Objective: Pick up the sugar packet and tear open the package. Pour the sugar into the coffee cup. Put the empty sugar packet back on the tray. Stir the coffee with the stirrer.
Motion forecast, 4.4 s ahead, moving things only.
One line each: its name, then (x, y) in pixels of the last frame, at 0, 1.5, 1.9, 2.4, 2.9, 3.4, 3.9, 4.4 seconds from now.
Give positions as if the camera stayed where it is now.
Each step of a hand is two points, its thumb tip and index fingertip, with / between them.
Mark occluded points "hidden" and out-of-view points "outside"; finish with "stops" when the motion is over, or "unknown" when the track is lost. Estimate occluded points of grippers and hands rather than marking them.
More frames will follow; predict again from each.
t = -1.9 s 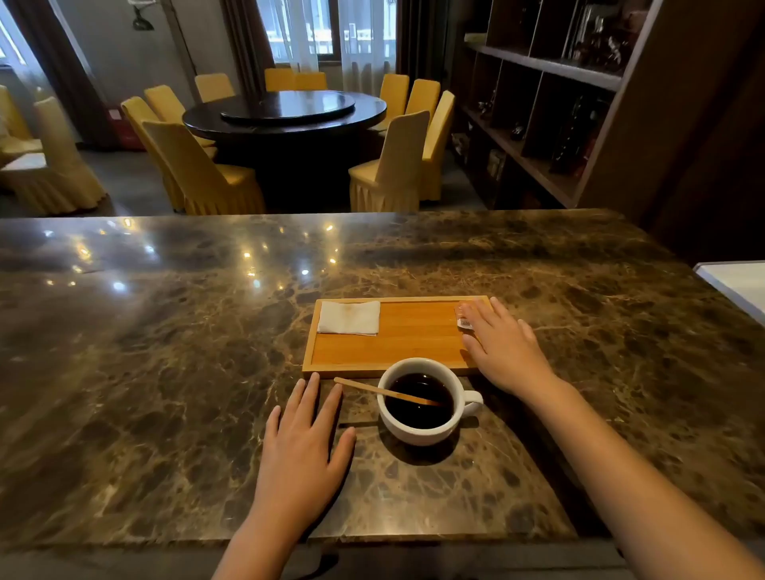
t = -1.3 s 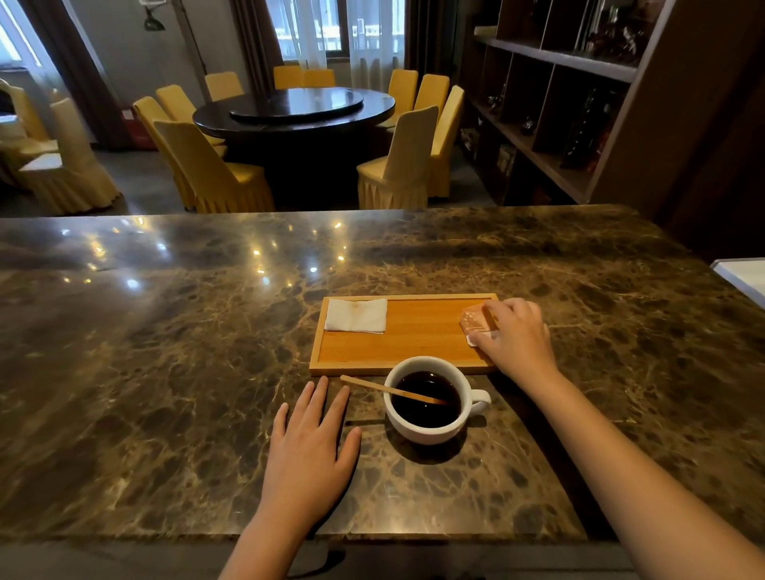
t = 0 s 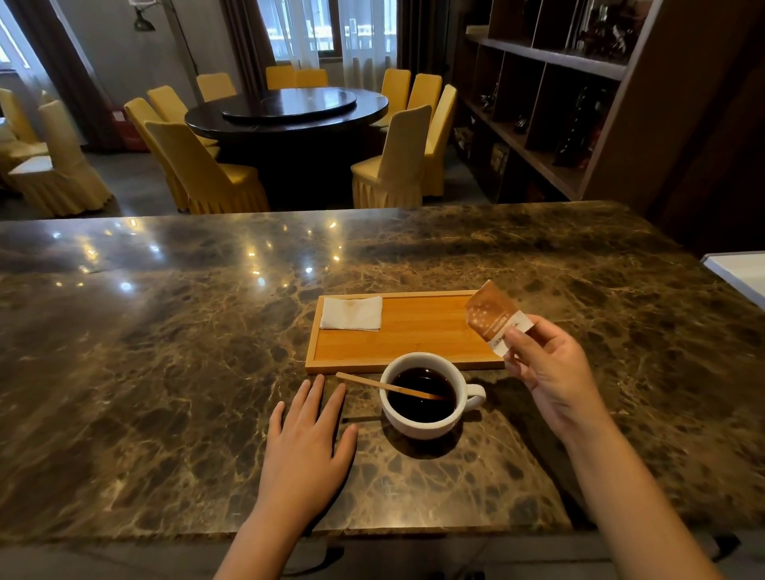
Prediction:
orange and white sugar packet: (496, 317) (497, 301) (482, 319) (475, 319) (473, 308) stops
wooden stirrer: (390, 386) (390, 386) (390, 386) (390, 386) (390, 386) (390, 386) (350, 372) (466, 352)
right hand: (503, 327)/(502, 317) (509, 310)/(506, 304) (492, 320)/(498, 319) (480, 342)/(465, 319) (472, 330)/(460, 312) (373, 363)/(363, 335) (353, 379)/(353, 375) (467, 336)/(466, 324)

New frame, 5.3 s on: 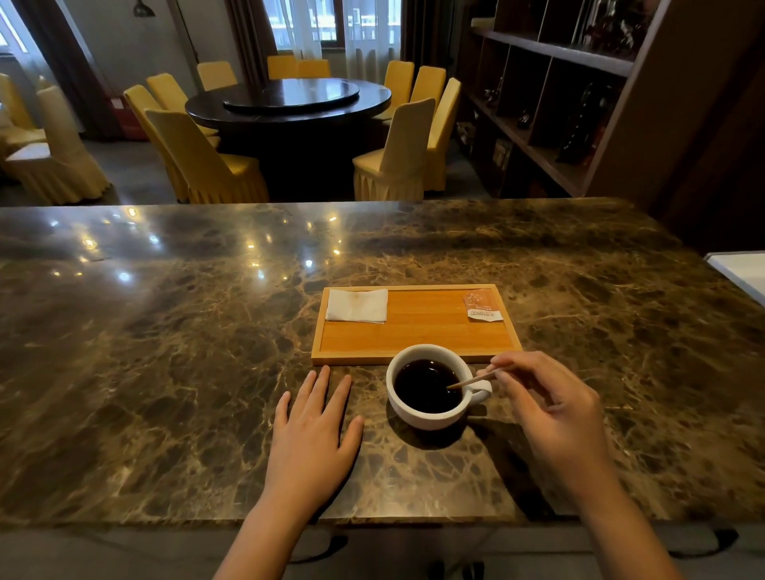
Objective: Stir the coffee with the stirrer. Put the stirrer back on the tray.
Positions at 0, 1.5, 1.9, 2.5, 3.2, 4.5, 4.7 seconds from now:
wooden stirrer: (484, 375) (468, 365) (472, 391) (481, 367) (516, 347) (351, 319) (352, 329)
right hand: (497, 377)/(486, 361) (489, 363)/(481, 359) (481, 383)/(473, 378) (492, 368)/(477, 363) (550, 332)/(537, 328) (359, 344)/(342, 332) (357, 351)/(348, 339)

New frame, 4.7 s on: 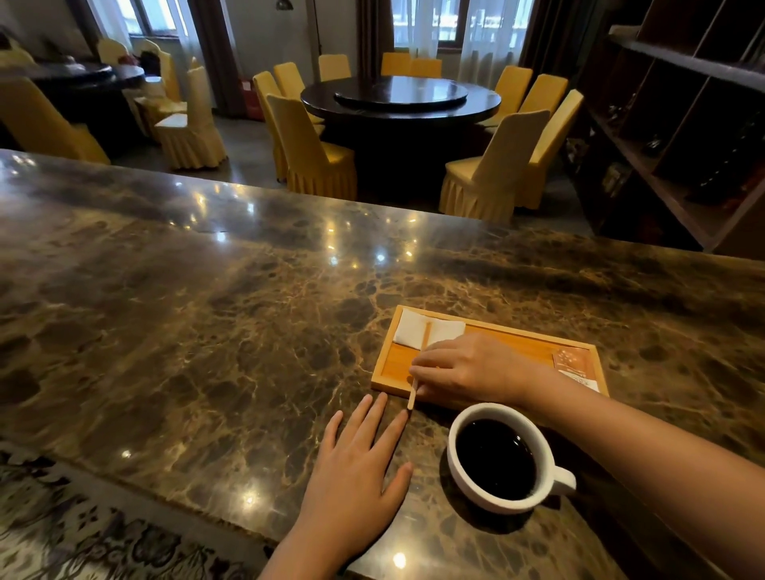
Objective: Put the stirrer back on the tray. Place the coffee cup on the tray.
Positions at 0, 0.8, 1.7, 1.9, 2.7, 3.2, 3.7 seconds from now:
white coffee cup: (500, 458) (500, 458) (497, 458) (505, 455) (517, 349) (517, 351) (512, 346)
right hand: (420, 388)/(412, 371) (554, 436)/(539, 398) (551, 463)/(543, 487) (561, 456)/(549, 480) (570, 345)/(555, 363) (565, 345)/(556, 367) (559, 341)/(544, 355)

